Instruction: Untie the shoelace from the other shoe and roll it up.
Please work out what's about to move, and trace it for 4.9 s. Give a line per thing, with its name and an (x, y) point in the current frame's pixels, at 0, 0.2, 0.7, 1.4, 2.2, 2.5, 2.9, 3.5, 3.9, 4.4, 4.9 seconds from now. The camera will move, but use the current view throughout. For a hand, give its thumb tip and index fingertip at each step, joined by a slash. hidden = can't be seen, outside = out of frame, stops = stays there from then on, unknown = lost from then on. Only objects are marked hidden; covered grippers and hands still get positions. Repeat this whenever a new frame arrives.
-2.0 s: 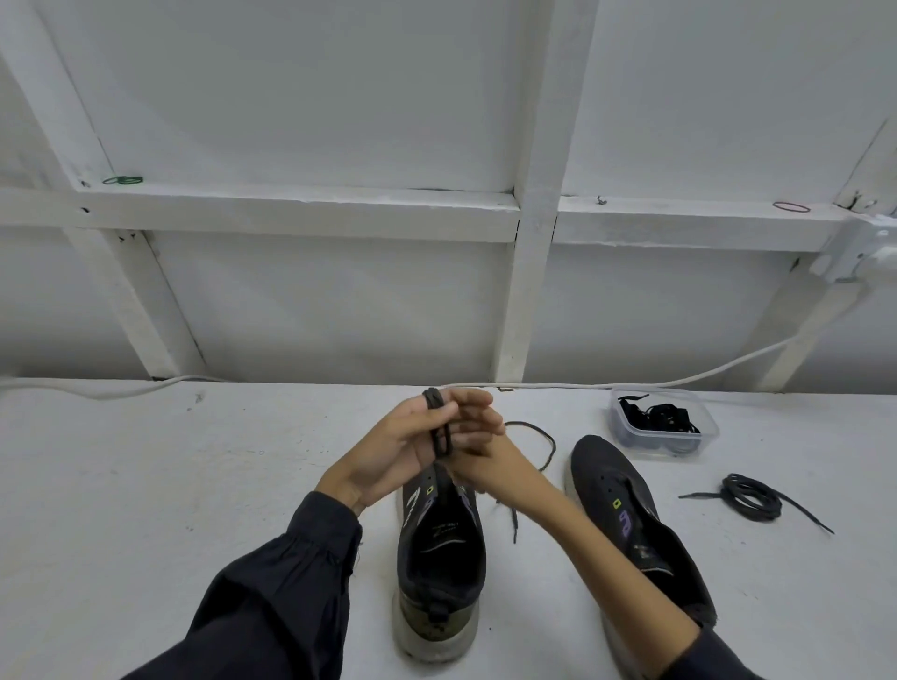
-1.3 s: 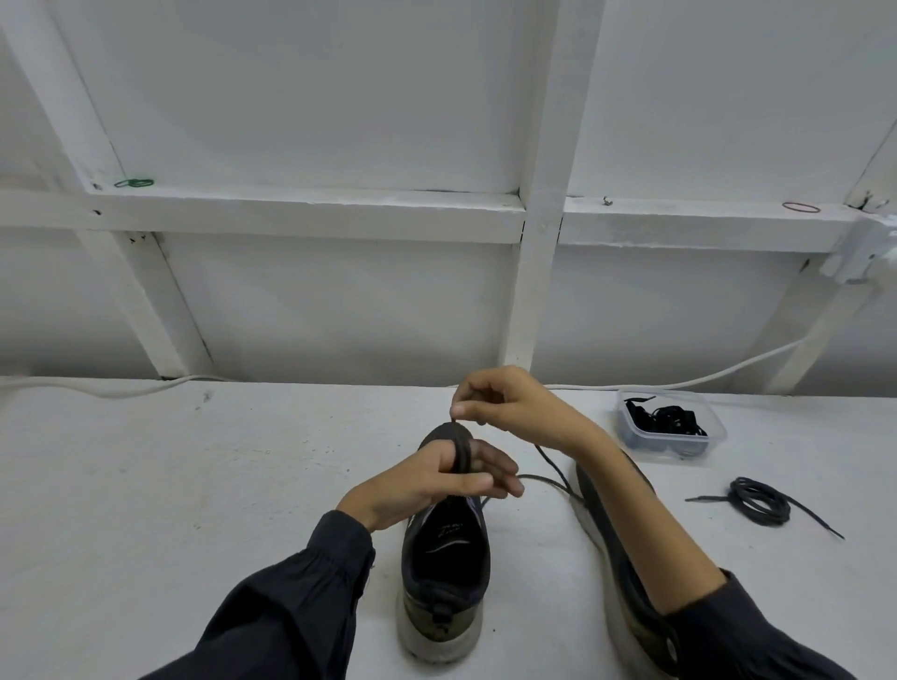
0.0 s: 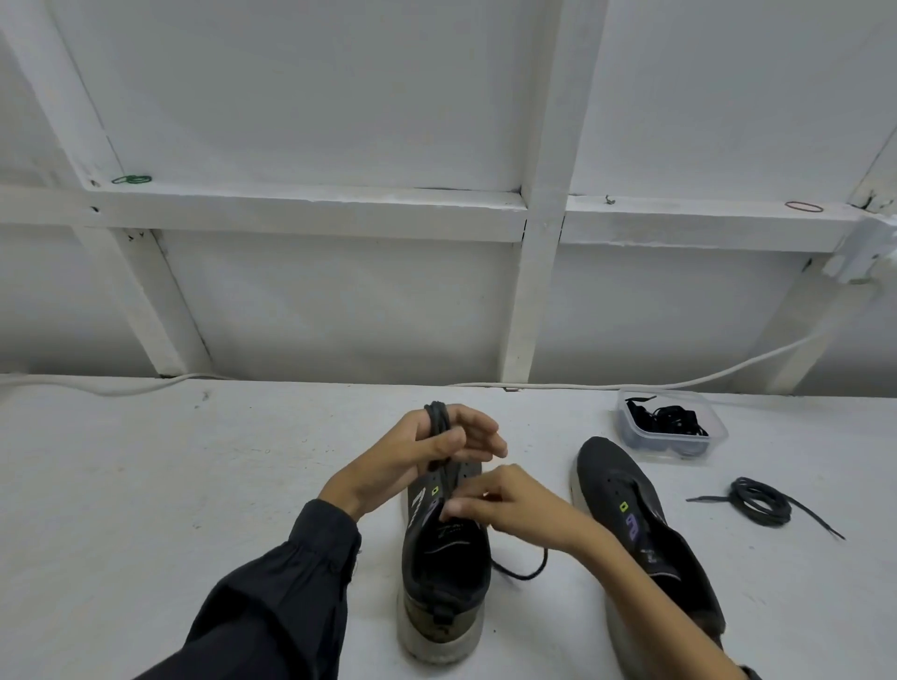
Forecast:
dark grey round shoelace: (439, 425) (447, 436) (457, 439) (449, 436) (461, 460) (456, 449) (456, 453) (472, 472) (467, 476) (499, 462) (629, 422)
left hand: (481, 426)/(498, 428) (492, 449)/(503, 440) (498, 455)/(520, 456) (489, 440)/(503, 438) (483, 412)/(505, 410) (462, 401)/(499, 411) (467, 405)/(510, 420) (477, 405)/(532, 468) (486, 416)/(509, 482) (500, 395)/(504, 431) (618, 407)/(624, 417)
right hand: (447, 500)/(445, 516) (463, 498)/(457, 507) (461, 427)/(456, 438) (471, 438)/(474, 444) (470, 439)/(461, 437) (454, 458)/(448, 438) (458, 462)/(453, 460) (476, 429)/(482, 459) (472, 430)/(472, 442) (498, 414)/(491, 416) (641, 411)/(638, 395)

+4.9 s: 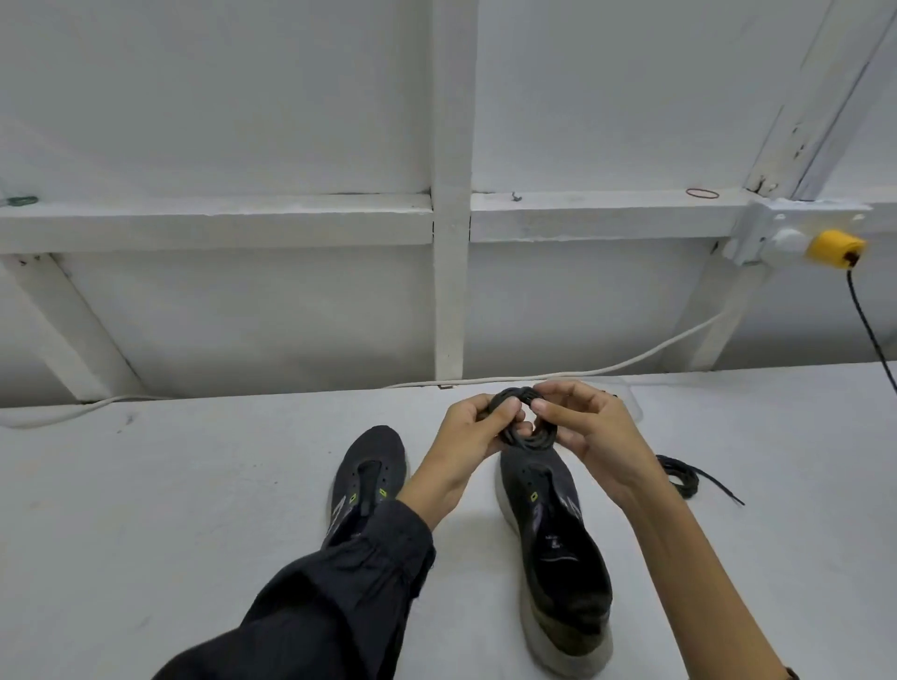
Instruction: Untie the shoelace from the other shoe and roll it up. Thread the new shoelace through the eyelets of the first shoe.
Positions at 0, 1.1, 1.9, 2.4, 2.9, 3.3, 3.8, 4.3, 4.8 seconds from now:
dark grey round shoelace: (523, 418) (606, 478) stops
black flat shoelace: (569, 404) (569, 404) (574, 416) (484, 385) (428, 425) (419, 423) stops
black flat shoelace: (602, 405) (602, 405) (596, 410) (549, 374) (470, 440) (468, 429) (458, 408) (475, 418) (478, 346)
left hand: (515, 404)/(522, 412) (605, 435)/(588, 433) (563, 398)/(559, 401) (475, 371)/(473, 369) (421, 409)/(416, 390) (459, 427)/(455, 410) (409, 394)/(418, 398) (431, 346)/(449, 351) (445, 271)/(461, 272)
right hand: (534, 407)/(533, 391) (611, 434)/(615, 436) (604, 400)/(611, 396) (559, 367)/(558, 363) (468, 437)/(460, 413) (454, 406)/(452, 402) (537, 389)/(530, 377) (566, 385)/(565, 374) (473, 401)/(468, 408)

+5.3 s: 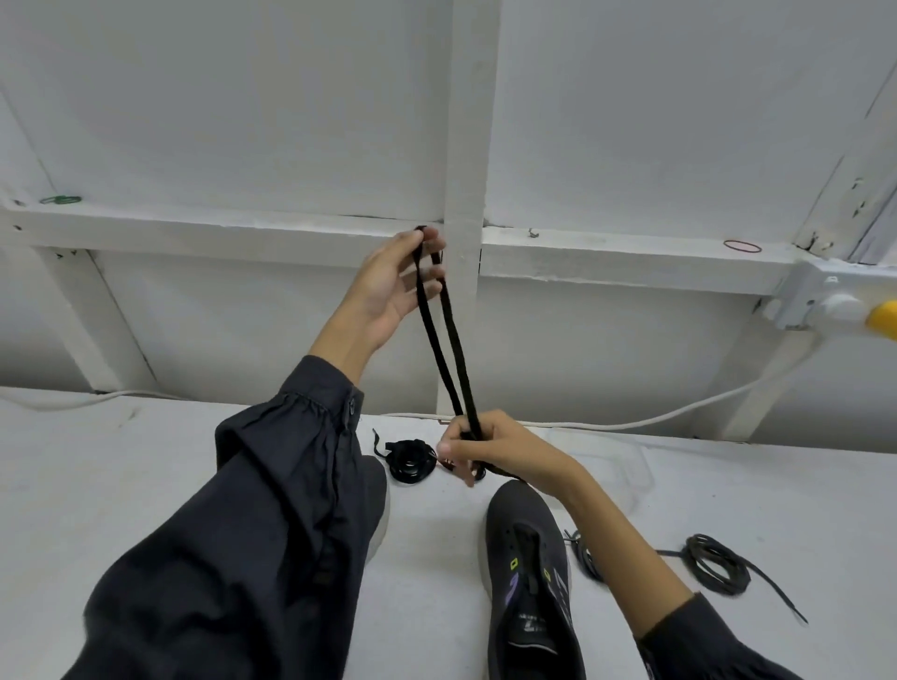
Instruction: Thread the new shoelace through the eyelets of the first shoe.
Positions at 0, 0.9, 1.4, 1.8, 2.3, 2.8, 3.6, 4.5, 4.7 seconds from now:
black flat shoelace: (457, 372) (502, 416) (507, 459) (503, 446) (505, 468) (478, 478) (501, 461) (499, 476) (506, 470)
left hand: (425, 236)/(441, 236) (521, 327)/(519, 332) (487, 400)/(501, 416) (509, 464)/(517, 459) (505, 496)/(527, 494) (475, 452)/(494, 428) (500, 488)/(509, 490) (499, 506)/(502, 507) (505, 506)/(505, 502)
right hand: (437, 449)/(450, 463) (500, 455)/(488, 482) (496, 418)/(472, 419) (498, 393)/(471, 391) (527, 390)/(498, 390) (500, 479)/(496, 494) (493, 451)/(492, 469) (505, 496)/(513, 457) (503, 515)/(500, 494)

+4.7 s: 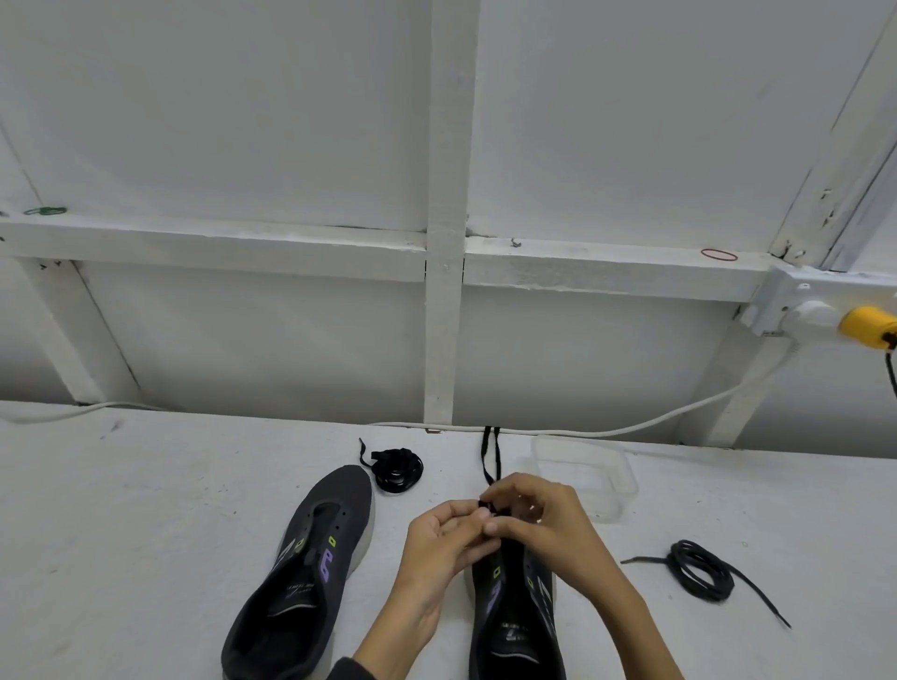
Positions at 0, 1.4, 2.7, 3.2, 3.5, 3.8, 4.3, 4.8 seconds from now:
black flat shoelace: (489, 477) (506, 476) (505, 464) stops
left hand: (488, 513)/(488, 510) (526, 548)/(523, 538) (500, 529)/(502, 535) (470, 514)/(483, 498) (479, 535)/(480, 517) (480, 538)/(485, 525) (482, 541)/(488, 543) (515, 552)/(512, 518)
right hand: (485, 523)/(482, 501) (526, 558)/(526, 533) (516, 552)/(502, 539) (513, 551)/(507, 547) (498, 556)/(499, 557) (489, 556)/(489, 551) (491, 554)/(491, 554) (502, 550)/(502, 545)

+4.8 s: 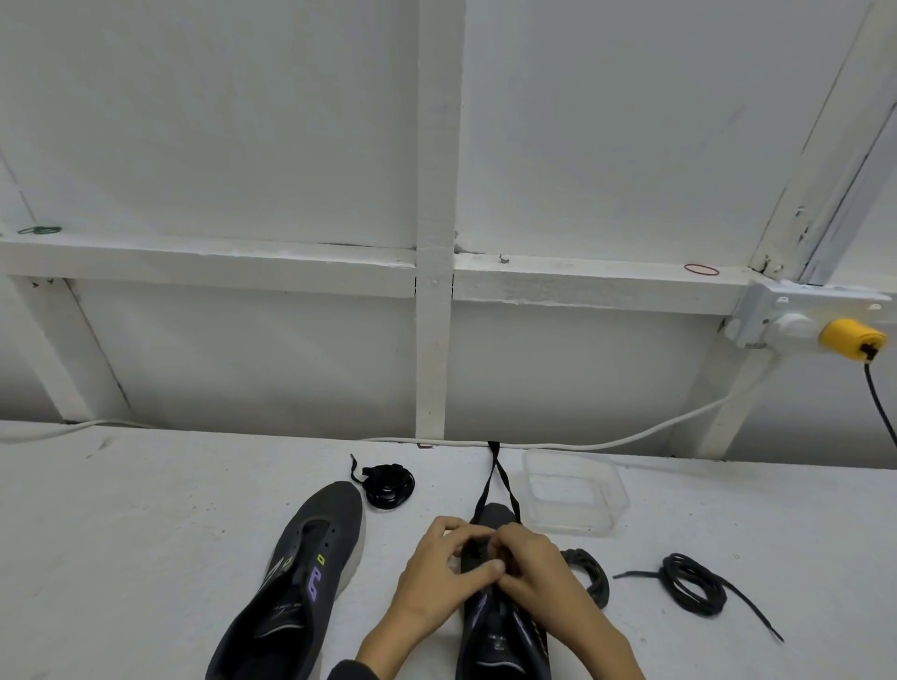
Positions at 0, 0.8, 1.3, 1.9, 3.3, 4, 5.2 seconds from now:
left hand: (505, 567)/(502, 533) (471, 554)/(489, 542) (484, 531)/(487, 540) (490, 533)/(491, 512) (512, 559)/(505, 536) (513, 561)/(508, 540) (519, 511)/(526, 522)
right hand: (493, 566)/(493, 560) (507, 550)/(507, 554) (498, 546)/(502, 532) (489, 535)/(485, 532) (491, 533)/(491, 531) (493, 427)/(501, 421) (484, 490)/(498, 502)

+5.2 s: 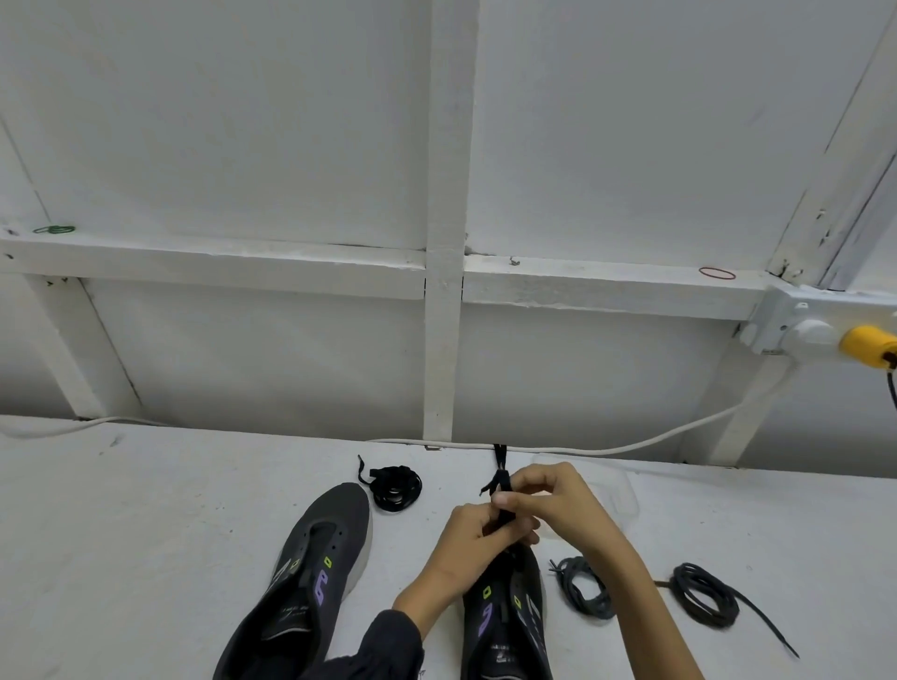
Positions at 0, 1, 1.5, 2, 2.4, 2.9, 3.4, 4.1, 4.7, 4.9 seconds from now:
black flat shoelace: (502, 488) (503, 476) (498, 483) (504, 486) (508, 442) (498, 480) (492, 482) (503, 462) (488, 439) (491, 465)
left hand: (528, 517)/(534, 529) (523, 550)/(486, 481) (523, 556)/(510, 528) (522, 567)/(517, 532) (518, 569)/(511, 520) (524, 564)/(520, 525) (521, 563)/(518, 513) (517, 566)/(502, 525) (519, 568)/(509, 525) (526, 568)/(511, 521)
right hand: (493, 496)/(507, 508) (492, 484)/(507, 494) (482, 486)/(492, 486) (494, 469)/(504, 472) (506, 342)/(514, 346) (489, 502)/(518, 529) (480, 513)/(487, 509) (502, 424)/(502, 422) (492, 391)/(497, 375) (493, 491)/(520, 515)

